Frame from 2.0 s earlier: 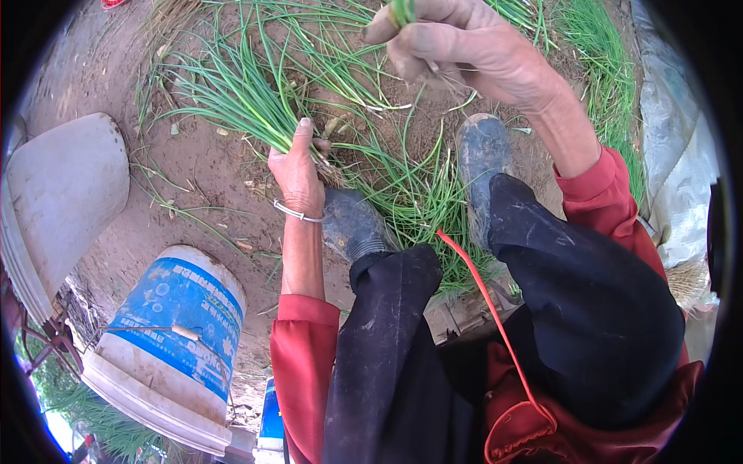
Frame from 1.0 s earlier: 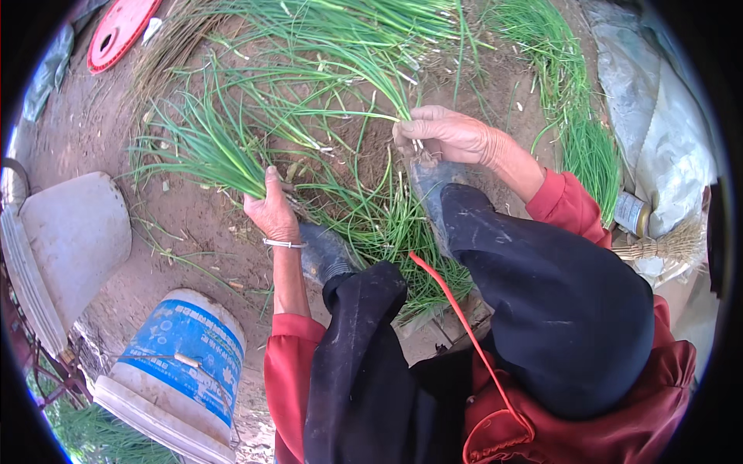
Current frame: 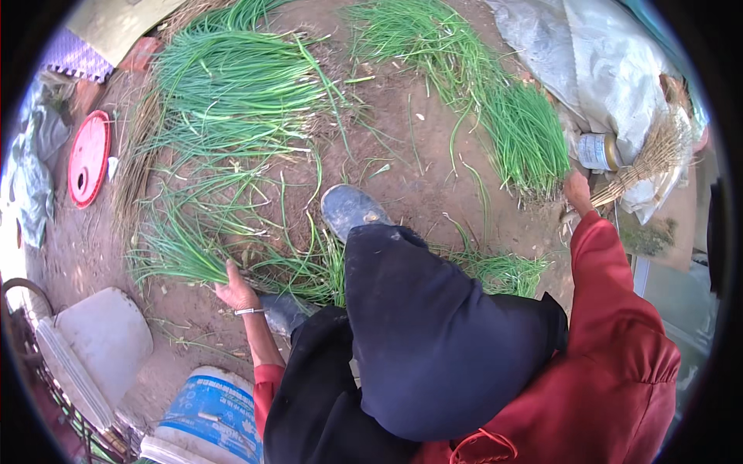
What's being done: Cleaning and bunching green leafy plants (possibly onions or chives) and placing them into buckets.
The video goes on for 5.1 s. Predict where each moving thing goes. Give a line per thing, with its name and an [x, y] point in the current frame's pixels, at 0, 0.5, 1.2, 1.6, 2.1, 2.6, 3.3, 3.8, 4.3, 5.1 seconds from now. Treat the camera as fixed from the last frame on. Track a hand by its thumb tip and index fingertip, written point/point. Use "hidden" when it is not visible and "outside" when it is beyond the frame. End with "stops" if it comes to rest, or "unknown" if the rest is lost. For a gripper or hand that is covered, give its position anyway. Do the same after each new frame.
bunch of green onions with aligned roots: [197, 258] [193, 278] [195, 283] [193, 285] [193, 285] [198, 282] [189, 277] [190, 287] [195, 285] [193, 279]
thin green onion sprig: hidden hidden [230, 183] [224, 186] [217, 192] [317, 164] [541, 147] hidden hidden hidden
loose green onion scraps: [226, 209] [226, 209] [226, 209] [226, 209] [226, 209] [226, 209] [226, 209] [226, 209] [217, 243] [340, 289]
left hand: [228, 261]/[220, 260] [222, 270]/[223, 271] [224, 274]/[231, 277] [221, 277]/[228, 277] [222, 276]/[230, 277] [224, 272]/[231, 274] [223, 271]/[215, 271] [216, 277]/[222, 278] [221, 275]/[230, 277] [221, 268]/[223, 269]
right hand: [567, 176]/[569, 176] [338, 180]/[336, 172] [249, 168]/[252, 160] [246, 179]/[249, 172] [242, 193]/[249, 195] [347, 181]/[350, 172] [544, 168]/[551, 165] [259, 218]/[253, 194] [250, 241]/[237, 232] [388, 305]/[363, 290]

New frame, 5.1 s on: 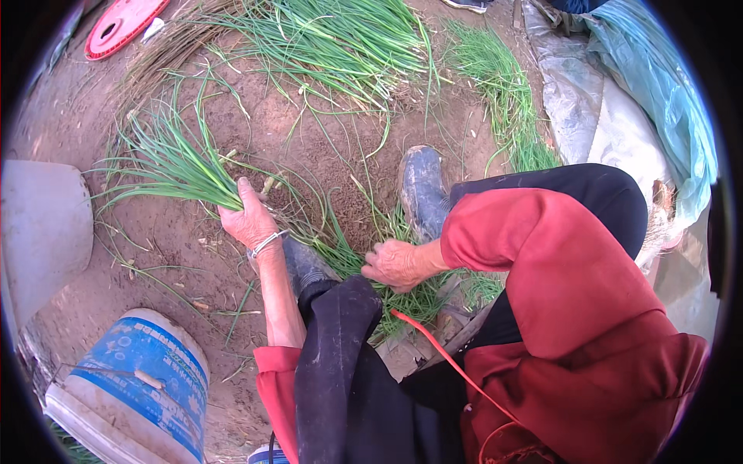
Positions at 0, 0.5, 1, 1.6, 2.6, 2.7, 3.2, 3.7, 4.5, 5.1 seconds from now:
bunch of green onions with aligned roots: [197, 177] [193, 177] [197, 181] [194, 189] [199, 197] [199, 196] [201, 188] [195, 183] [194, 188] [196, 192]
loose green onion scraps: [354, 258] [398, 335] [411, 316] stops
large handful of green onions: [349, 1] [349, 1] [349, 1] [349, 1] outside outside outside outside [288, 50] [288, 50]
left hand: [241, 179]/[239, 182] [239, 181]/[241, 187] [241, 184]/[240, 190] [239, 194]/[241, 199] [240, 200]/[240, 204] [242, 199]/[239, 203] [242, 194]/[243, 199] [242, 192]/[241, 197] [242, 196]/[249, 205] [240, 200]/[241, 207]
right hand: [396, 291]/[376, 267] [407, 344]/[394, 332] [423, 33]/[419, 30] [428, 0]/outside [415, 8]/[412, 10] [416, 15]/[421, 22] [401, 36]/[397, 23] outside outside/[388, 1] [340, 5]/[352, 11]

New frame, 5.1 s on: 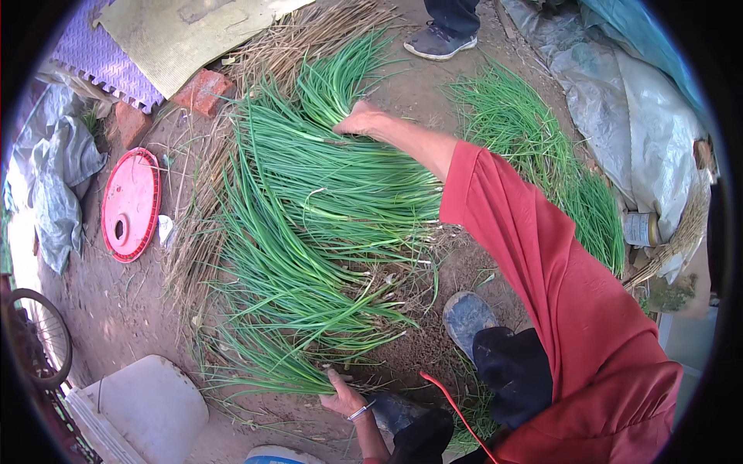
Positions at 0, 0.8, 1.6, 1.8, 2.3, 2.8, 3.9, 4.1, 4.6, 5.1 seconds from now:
bunch of green onions with aligned roots: [288, 371] [286, 372] [289, 368] [292, 369] [290, 376] [287, 371] [281, 348] [284, 379] outside outside
large handful of green onions: [308, 290] [308, 290] [308, 290] [308, 290] [308, 290] [310, 279] [330, 240] [330, 240] hidden hidden
thick handful of green onions: [334, 87] [355, 113] [345, 165] [350, 167] [371, 151] [371, 151] [371, 151] [371, 151] hidden hidden
left hand: [328, 371]/[330, 369] [328, 368]/[328, 368] [329, 368]/[329, 368] [330, 370]/[331, 370] [329, 369]/[326, 366] [325, 367]/[324, 366] [321, 348]/[323, 347] [317, 374]/[318, 371] outside outside
right hand: [336, 126]/[352, 121] [398, 169]/[397, 141] [378, 96]/[393, 106] [326, 119]/[332, 119] [312, 211]/[298, 185] [371, 320]/[339, 319] [547, 267]/[547, 255] [590, 276]/[596, 266] [559, 303]/[554, 283] [549, 276]/[546, 256]

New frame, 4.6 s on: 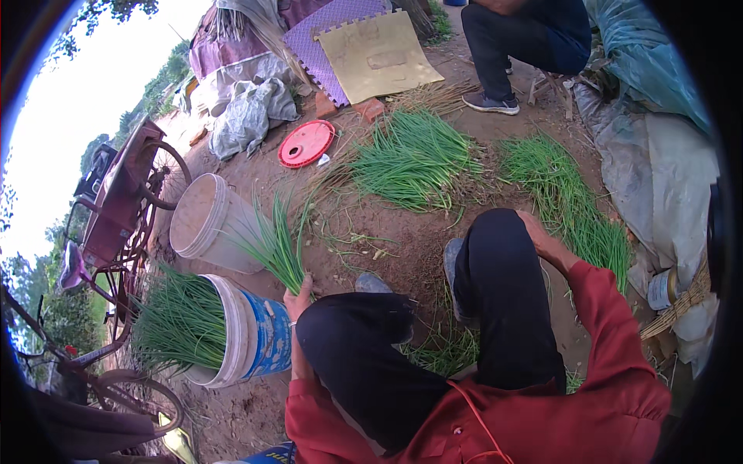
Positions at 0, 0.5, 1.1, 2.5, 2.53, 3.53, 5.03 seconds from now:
bunch of green onions with aligned roots: [281, 258] [237, 285] [303, 233] [370, 237] [367, 236] stops
green onion plant with roots: hidden hidden hidden [444, 157] [437, 158] [412, 185] hidden
left hand: [308, 275]/[308, 275] [272, 301]/[270, 297] [322, 241]/[327, 241] [377, 246]/[389, 240] [379, 246]/[389, 241] [383, 244]/[383, 242] [385, 242]/[386, 242]
right hand: [502, 230]/[505, 224] [501, 217]/[506, 212] [516, 242]/[520, 237] [448, 171]/[448, 172] [442, 177]/[442, 177] [420, 198]/[422, 203] [428, 197]/[434, 194]

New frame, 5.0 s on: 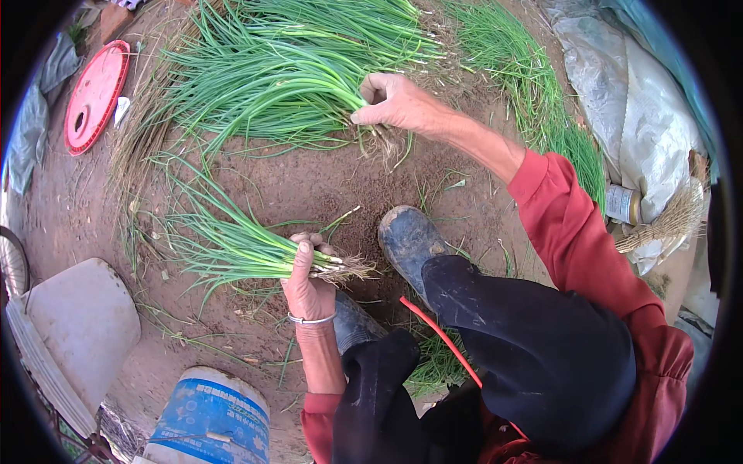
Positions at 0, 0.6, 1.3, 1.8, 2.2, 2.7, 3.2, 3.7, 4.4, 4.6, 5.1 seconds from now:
bunch of green onions with aligned roots: [261, 252] [275, 237] [272, 244] [272, 249] [264, 260] [243, 273] [272, 251] [265, 262] [255, 267] [236, 276] [249, 268]
few thick green onions: [319, 87] [306, 164] [292, 199] [284, 237] hidden hidden hidden hidden hidden hidden hidden
green onion stalk: hidden hidden hidden [318, 136] [305, 160] hidden hidden hidden hidden hidden hidden
green onion stalk: hidden hidden hidden hidden [363, 95] [362, 97] [278, 223] [260, 219] hidden hidden hidden
thin green onion sprig: hidden hidden hidden hidden hidden hidden hidden [347, 89] [318, 199] [322, 234] [322, 234]
green onion stalk: hidden hidden hidden hidden hidden hidden hidden hidden [361, 103] [356, 101] [328, 104]
left hand: [305, 244]/[302, 235] [328, 229]/[313, 214] [325, 240]/[322, 226] [319, 246]/[307, 231] [302, 247]/[296, 237] [277, 257]/[278, 249] [318, 251]/[310, 236] [308, 249]/[305, 242] [299, 253]/[298, 243] [273, 267]/[273, 257] [289, 259]/[287, 245]
right hand: [358, 117]/[366, 105] [349, 211]/[353, 200] [341, 230]/[354, 218] [341, 249]/[349, 231] [342, 193]/[345, 178] [382, 121]/[394, 104] [342, 268]/[344, 247] [368, 89]/[369, 69] [350, 200]/[354, 188] [346, 156]/[355, 148] [350, 143]/[347, 145]

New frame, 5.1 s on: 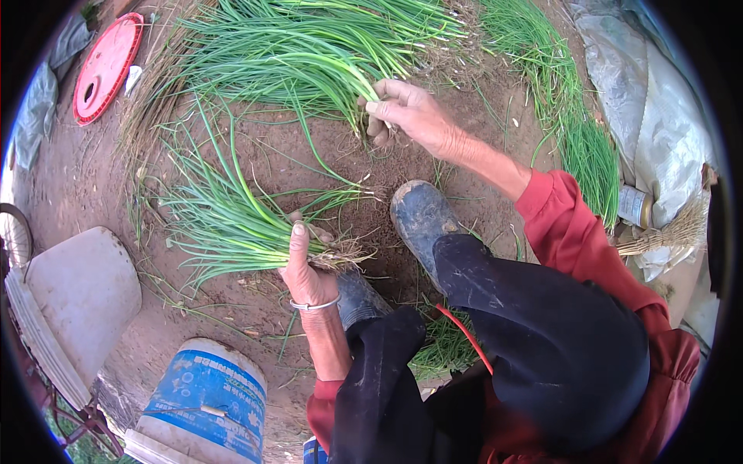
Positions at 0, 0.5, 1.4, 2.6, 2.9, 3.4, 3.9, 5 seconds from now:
bunch of green onions with aligned roots: [255, 235] [266, 222] [259, 227] [256, 241] [260, 244] [180, 377] hidden hidden
green onion stalk: [342, 102] [342, 100] [291, 184] hidden hidden hidden hidden hidden
green onion plant with splayed leaves: hidden hidden hidden [300, 149] [310, 138] [163, 355] hidden hidden
left hand: [298, 227]/[296, 214] [316, 216]/[322, 213] [307, 226]/[299, 215] [292, 237]/[288, 219] [301, 241]/[294, 219] [224, 362]/[191, 291] unknown
right hand: [367, 112]/[363, 116] [351, 140]/[363, 130] [342, 202]/[343, 196] [333, 174]/[338, 164] [348, 166]/[354, 162] [302, 367]/[316, 310] unknown

